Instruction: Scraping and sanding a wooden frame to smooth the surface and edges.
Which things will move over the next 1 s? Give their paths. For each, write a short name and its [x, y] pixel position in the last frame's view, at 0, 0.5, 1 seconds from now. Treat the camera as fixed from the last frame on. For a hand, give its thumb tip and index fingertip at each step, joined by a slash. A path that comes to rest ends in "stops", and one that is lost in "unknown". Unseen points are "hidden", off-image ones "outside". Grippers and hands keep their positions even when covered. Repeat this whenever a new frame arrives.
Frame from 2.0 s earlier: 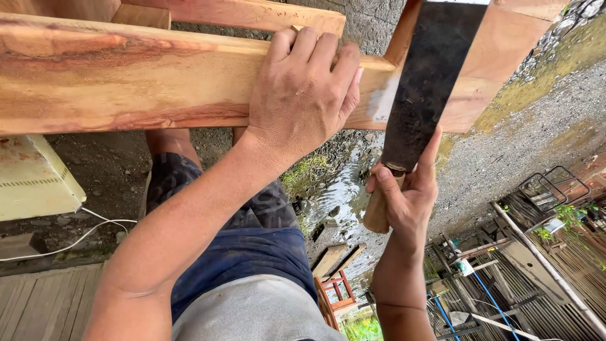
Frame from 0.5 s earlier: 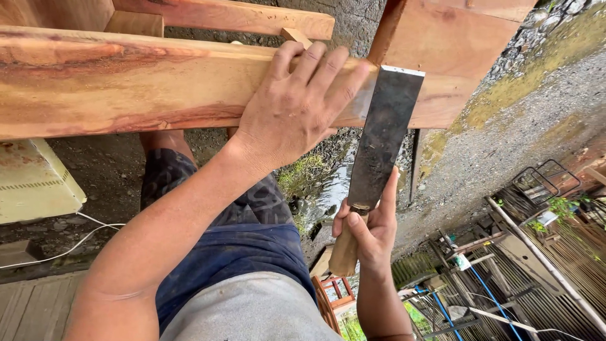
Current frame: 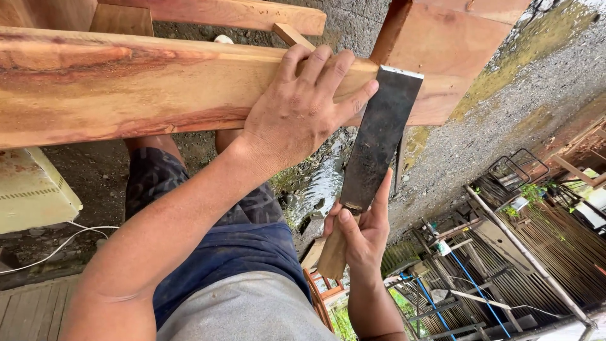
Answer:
wide dark scraper blade with wooden handle: [371, 161] [381, 149] [468, 128]
left hand: [354, 104]/[377, 85] [340, 95]/[375, 80] [360, 140]/[379, 81]
right hand: [344, 213]/[391, 174] [349, 200]/[399, 166] [408, 185]/[469, 160]

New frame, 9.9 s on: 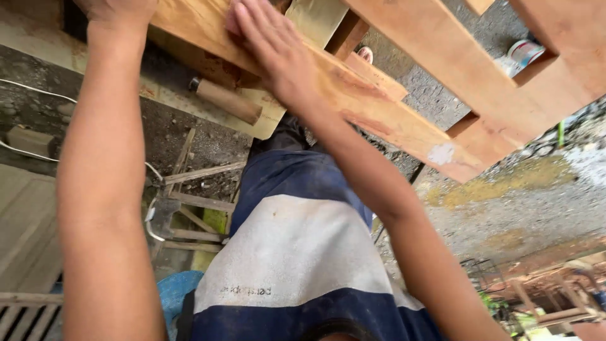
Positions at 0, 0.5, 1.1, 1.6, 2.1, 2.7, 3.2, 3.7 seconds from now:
small piece of reddish-brown sandpaper: [234, 23] [335, 77] [435, 130] [447, 130] [458, 129] outside outside hidden
right hand: [280, 62]/[239, 10] [289, 71]/[293, 31] [430, 135]/[443, 121] [466, 167]/[469, 143] [458, 137]/[465, 127] outside outside outside

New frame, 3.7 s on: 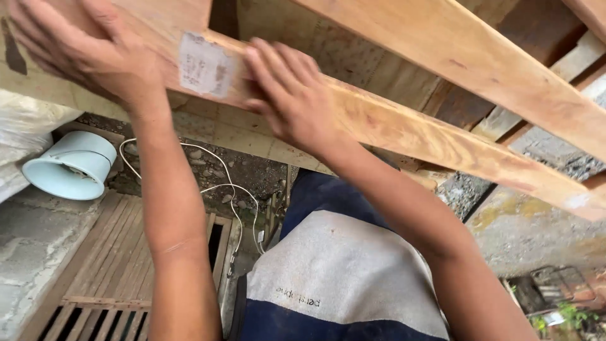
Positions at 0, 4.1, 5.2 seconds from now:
wide dark scraper blade with wooden handle: [365, 163] [365, 163] [337, 194]
small piece of reddish-brown sandpaper: hidden [385, 169] [397, 201]
right hand: [245, 101]/[251, 53] [382, 159]/[381, 137] [406, 208]/[430, 192]

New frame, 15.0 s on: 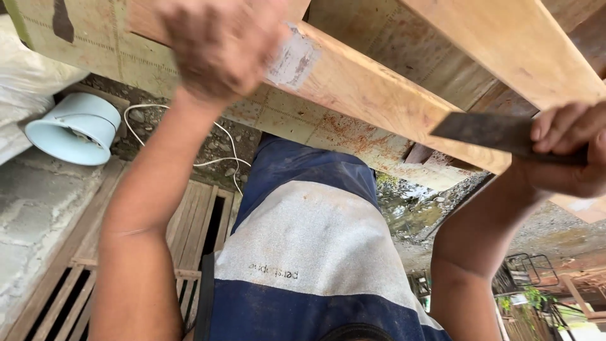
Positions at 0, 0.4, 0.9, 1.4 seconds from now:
wide dark scraper blade with wooden handle: [519, 136] [445, 183] [374, 146] [396, 151]
right hand: [601, 136]/[571, 150] [434, 189]/[449, 181] [331, 128]/[341, 107] [403, 154]/[415, 156]

